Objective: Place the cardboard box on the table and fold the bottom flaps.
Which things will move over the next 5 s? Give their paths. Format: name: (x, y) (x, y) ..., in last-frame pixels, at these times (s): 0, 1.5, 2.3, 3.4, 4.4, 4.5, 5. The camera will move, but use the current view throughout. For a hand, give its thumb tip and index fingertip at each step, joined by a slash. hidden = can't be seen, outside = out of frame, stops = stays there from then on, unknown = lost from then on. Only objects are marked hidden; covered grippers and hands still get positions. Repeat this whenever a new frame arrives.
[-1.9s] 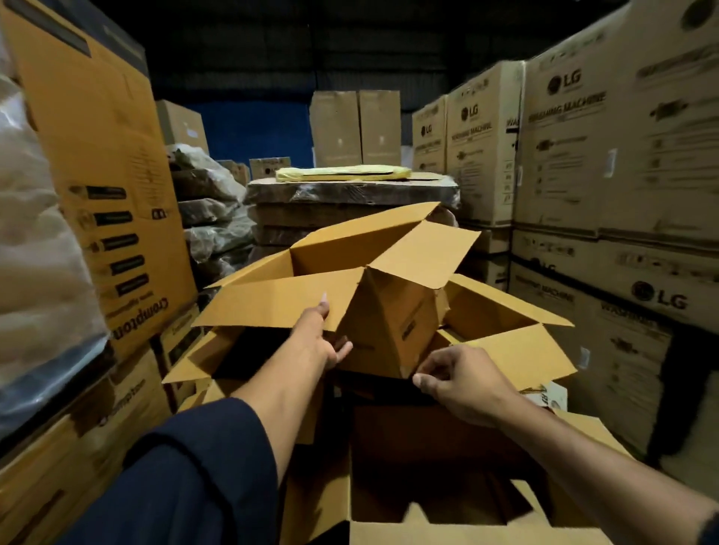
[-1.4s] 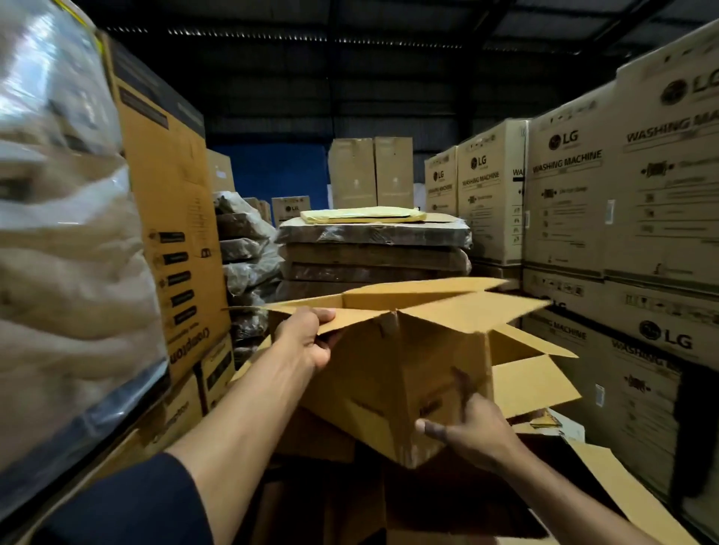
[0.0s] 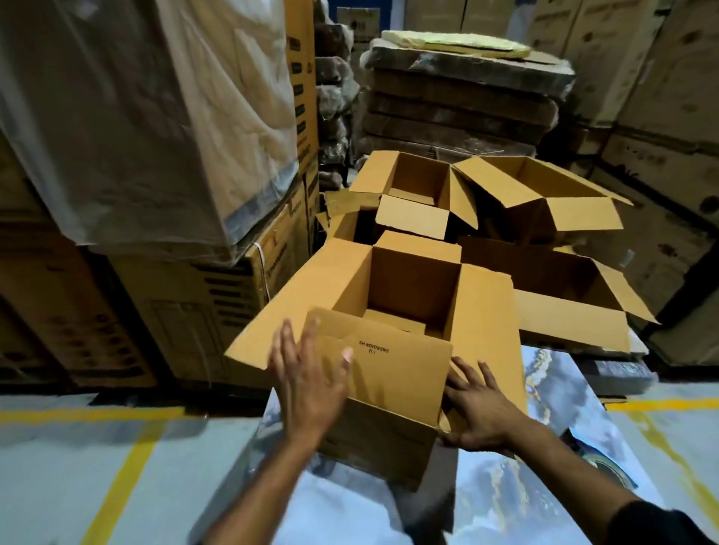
long brown cardboard box: (388, 348) (389, 412) (379, 409) (398, 356) (363, 380) (361, 384) (357, 366)
left hand: (350, 351)/(312, 315) (393, 405)/(352, 385) (429, 417)/(392, 425) (401, 356)/(382, 336) (299, 336)/(278, 312) (298, 337)/(277, 313) (292, 324)/(263, 295)
right hand: (435, 437)/(427, 377) (562, 397)/(607, 427) (532, 528)/(458, 440) (417, 382)/(408, 357) (308, 287)/(330, 299) (300, 291)/(326, 305) (300, 264)/(320, 274)

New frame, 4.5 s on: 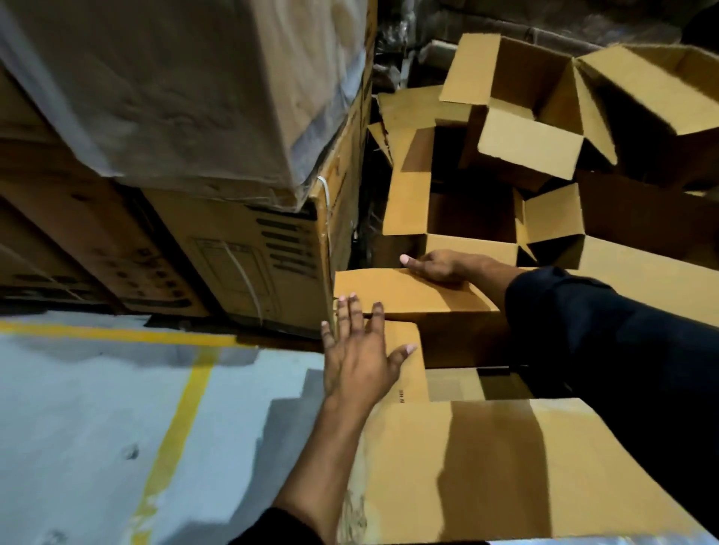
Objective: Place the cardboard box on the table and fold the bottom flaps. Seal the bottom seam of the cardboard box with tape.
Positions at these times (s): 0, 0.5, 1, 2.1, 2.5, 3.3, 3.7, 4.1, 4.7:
long brown cardboard box: (489, 399) (497, 388) (546, 435) (526, 410) stops
blue tape dispenser with clear tape roll: outside outside outside outside outside outside outside (533, 370) (429, 371)
left hand: (412, 338)/(375, 296) (408, 325)/(364, 277) (458, 355)/(426, 292) (615, 449)/(576, 367) outside outside (710, 339)/(718, 377) (447, 339)/(480, 358) (369, 357)/(377, 355)
right hand: (397, 258)/(421, 272) (412, 230)/(431, 240) (500, 379)/(491, 327) (641, 418)/(623, 371) outside outside outside (537, 388)/(532, 322) (438, 396)/(412, 327)

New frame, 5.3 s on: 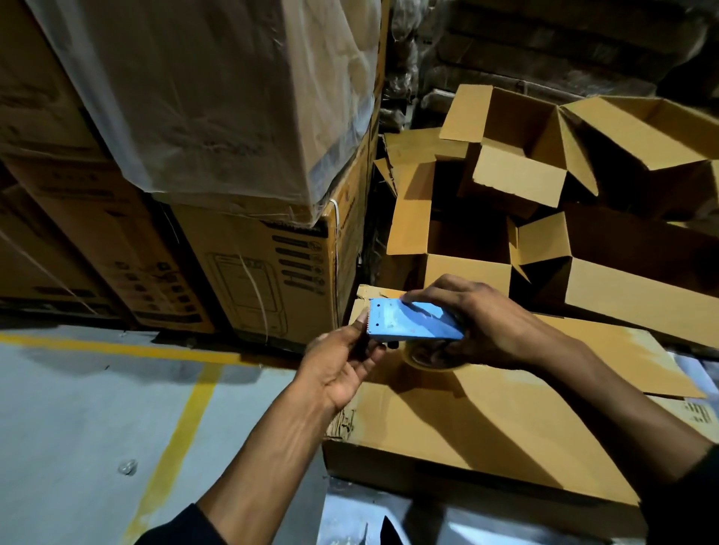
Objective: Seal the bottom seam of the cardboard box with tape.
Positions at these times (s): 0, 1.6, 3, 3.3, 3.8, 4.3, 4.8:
blue tape dispenser with clear tape roll: (425, 331) (398, 345) (451, 360) (472, 352) (498, 360) (526, 369) (537, 369)
left hand: (367, 327)/(373, 327) (315, 335)/(322, 338) (416, 405)/(377, 332) (454, 408)/(411, 341) (390, 408)/(363, 343) (388, 416)/(364, 342) (510, 450)/(456, 361)
right hand: (430, 348)/(403, 290) (401, 367)/(393, 318) (451, 383)/(429, 338) (464, 358)/(450, 322) unknown

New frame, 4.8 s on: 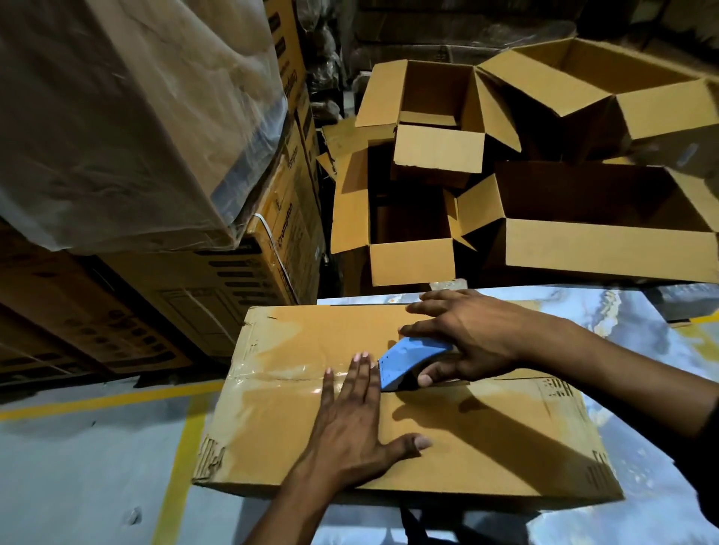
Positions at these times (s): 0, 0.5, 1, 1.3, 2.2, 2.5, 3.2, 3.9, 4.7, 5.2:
blue tape dispenser with clear tape roll: (418, 362) (413, 367) (469, 364) (505, 364) (521, 373) (581, 371) (673, 391) (587, 403) (635, 432) (618, 418)
left hand: (424, 440)/(376, 359) (386, 439)/(340, 363) (414, 433)/(375, 361) (426, 436)/(379, 360) (482, 447)/(443, 361) (506, 445)/(453, 358) (588, 464)/(539, 368) (594, 442)/(545, 360) (611, 434)/(559, 377) (616, 479)/(543, 429)
right hand: (416, 378)/(394, 323) (403, 383)/(387, 341) (479, 374)/(479, 357) (518, 378)/(515, 364) (551, 376)/(553, 375) (606, 386)/(595, 374) (697, 407)/(642, 383) (617, 406)/(603, 395) (642, 456)/(606, 427) (629, 407)/(591, 402)

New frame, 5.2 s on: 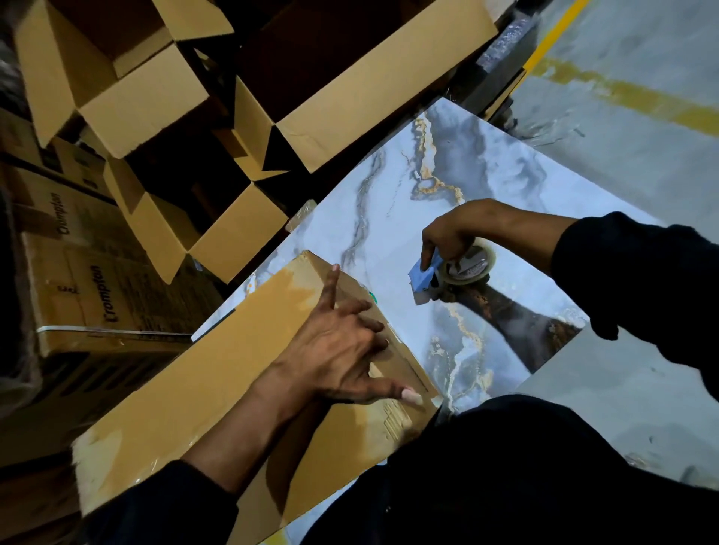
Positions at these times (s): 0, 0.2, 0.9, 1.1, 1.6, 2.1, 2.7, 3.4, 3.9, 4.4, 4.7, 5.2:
long brown cardboard box: (253, 416) (253, 416) (238, 351) (249, 322) (245, 323) (270, 340) (263, 336) stops
blue tape dispenser with clear tape roll: (452, 267) (446, 265) (436, 253) (454, 252) (420, 313) (324, 376) (269, 452) (266, 472) (292, 461) (286, 470) (285, 479) (279, 482)
left hand: (411, 389)/(373, 356) (373, 297)/(338, 272) (350, 352)/(325, 268) (359, 362)/(347, 280) (349, 379)/(308, 344) (334, 428)/(299, 386) (196, 500)/(263, 444) (218, 542)/(240, 534) (236, 525)/(252, 525) (282, 490)/(302, 493) (273, 513)/(270, 507) outside/(254, 520)
right hand: (452, 254)/(428, 268) (448, 249)/(421, 262) (438, 256)/(402, 250) (460, 245)/(417, 244) (432, 296)/(366, 290) (331, 354)/(265, 370) (289, 425)/(217, 470) (281, 488)/(251, 474) (309, 471)/(275, 464) (305, 477)/(269, 472) (295, 484)/(264, 476) (297, 496)/(256, 478)

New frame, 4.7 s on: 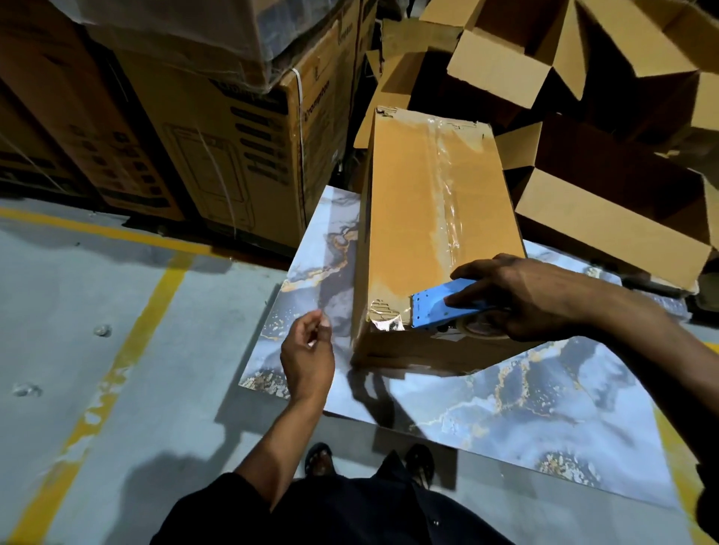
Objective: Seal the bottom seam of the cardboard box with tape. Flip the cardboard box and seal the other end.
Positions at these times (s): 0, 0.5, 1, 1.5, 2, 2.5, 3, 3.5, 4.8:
long brown cardboard box: (444, 238) (444, 238) (444, 238) (444, 238) (444, 238) (444, 238) (473, 254) (487, 253) (495, 239)
blue tape dispenser with clear tape roll: (458, 309) (456, 306) (482, 321) (540, 329) (597, 337) (587, 350) (590, 395) (562, 382) (630, 386)
left hand: (327, 323)/(326, 318) (370, 357)/(343, 309) (403, 360)/(397, 294) (476, 374)/(455, 303) (524, 388)/(496, 319) (518, 380)/(492, 322) (576, 383)/(555, 324) (577, 390)/(531, 350) (550, 320)/(561, 305)
right hand: (470, 318)/(438, 294) (466, 323)/(434, 290) (503, 323)/(473, 308) (573, 338)/(528, 323) (624, 346)/(583, 335) (614, 357)/(579, 337) (594, 389)/(565, 380) (560, 365)/(543, 364) (540, 350)/(588, 351)

